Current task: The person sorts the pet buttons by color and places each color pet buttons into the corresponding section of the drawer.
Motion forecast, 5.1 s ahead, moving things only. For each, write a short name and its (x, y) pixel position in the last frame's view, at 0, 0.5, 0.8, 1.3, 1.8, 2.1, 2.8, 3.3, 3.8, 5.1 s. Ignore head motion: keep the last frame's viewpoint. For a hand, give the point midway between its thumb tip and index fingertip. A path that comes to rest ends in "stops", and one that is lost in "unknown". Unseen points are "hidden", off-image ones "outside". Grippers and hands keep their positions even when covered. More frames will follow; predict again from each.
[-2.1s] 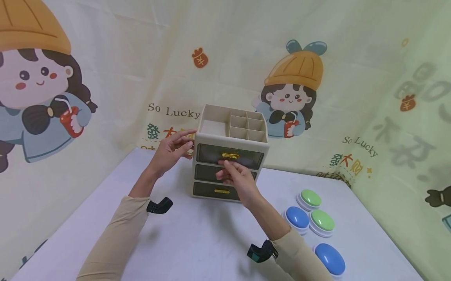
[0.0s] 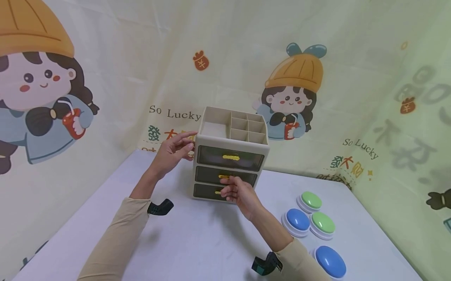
translucent gray drawer with gold handle: (224, 176) (224, 177) (225, 179) (225, 185) (225, 189) (225, 192) (224, 198) stops
right hand: (225, 181) (226, 183) (226, 188) (224, 198) (224, 205) (223, 208) (221, 218) (221, 228) (220, 251) (271, 228)

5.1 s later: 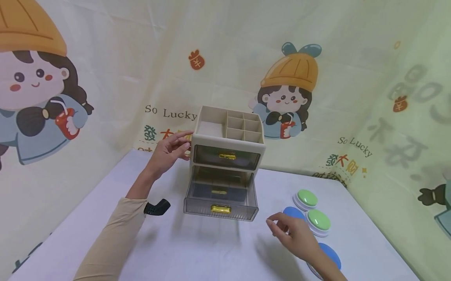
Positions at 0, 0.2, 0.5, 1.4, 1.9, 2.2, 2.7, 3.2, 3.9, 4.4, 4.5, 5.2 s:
green pet button with white base: (318, 222) (318, 222) (318, 222) (318, 222) (318, 222) (318, 222) (318, 222) (316, 221) (317, 222) (318, 219) (317, 217) (310, 213)
right hand: (268, 227) (277, 217) (287, 211) (309, 210) (312, 217) (316, 218) (318, 221) (318, 225) (316, 225) (320, 219) (321, 217) (315, 214)

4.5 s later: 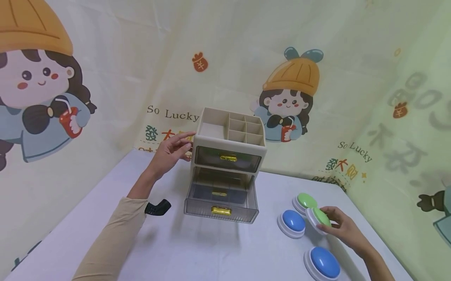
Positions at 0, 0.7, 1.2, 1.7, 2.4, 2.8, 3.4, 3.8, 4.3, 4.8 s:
green pet button with white base: (318, 220) (311, 216) (302, 219) (302, 212) (296, 208) (286, 206) (272, 205) (258, 202) (246, 194) (238, 188)
right hand: (320, 220) (314, 218) (307, 221) (308, 215) (301, 211) (291, 208) (277, 209) (264, 206) (250, 197) (240, 187)

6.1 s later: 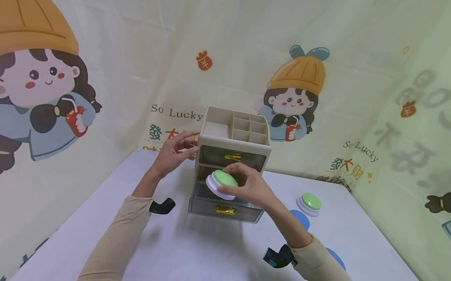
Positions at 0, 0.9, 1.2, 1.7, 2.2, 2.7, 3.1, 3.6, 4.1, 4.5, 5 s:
green pet button with white base: (222, 184) (213, 187) (211, 195) stops
right hand: (221, 182) (210, 188) (212, 184) (215, 184) (222, 185) (238, 184) (245, 182) (257, 179) (275, 177) (283, 174) (288, 177)

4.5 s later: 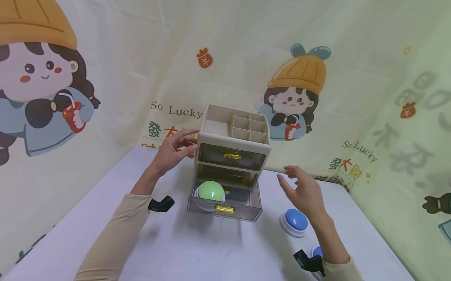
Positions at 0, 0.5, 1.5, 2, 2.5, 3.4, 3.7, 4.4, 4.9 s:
right hand: (282, 174) (288, 176) (302, 180) (307, 186) (304, 193) (307, 199) stops

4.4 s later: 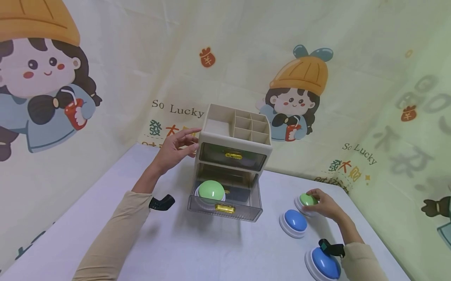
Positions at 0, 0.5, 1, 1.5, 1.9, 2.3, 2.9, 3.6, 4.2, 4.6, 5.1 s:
green pet button with white base: (307, 204) (308, 203) (310, 201) (307, 196) (301, 195) (297, 192) (293, 187) (284, 185) (272, 183) (263, 184) (253, 186)
right hand: (307, 204) (309, 202) (312, 200) (308, 196) (303, 195) (298, 193) (294, 188) (284, 187) (273, 186) (261, 188) (249, 191)

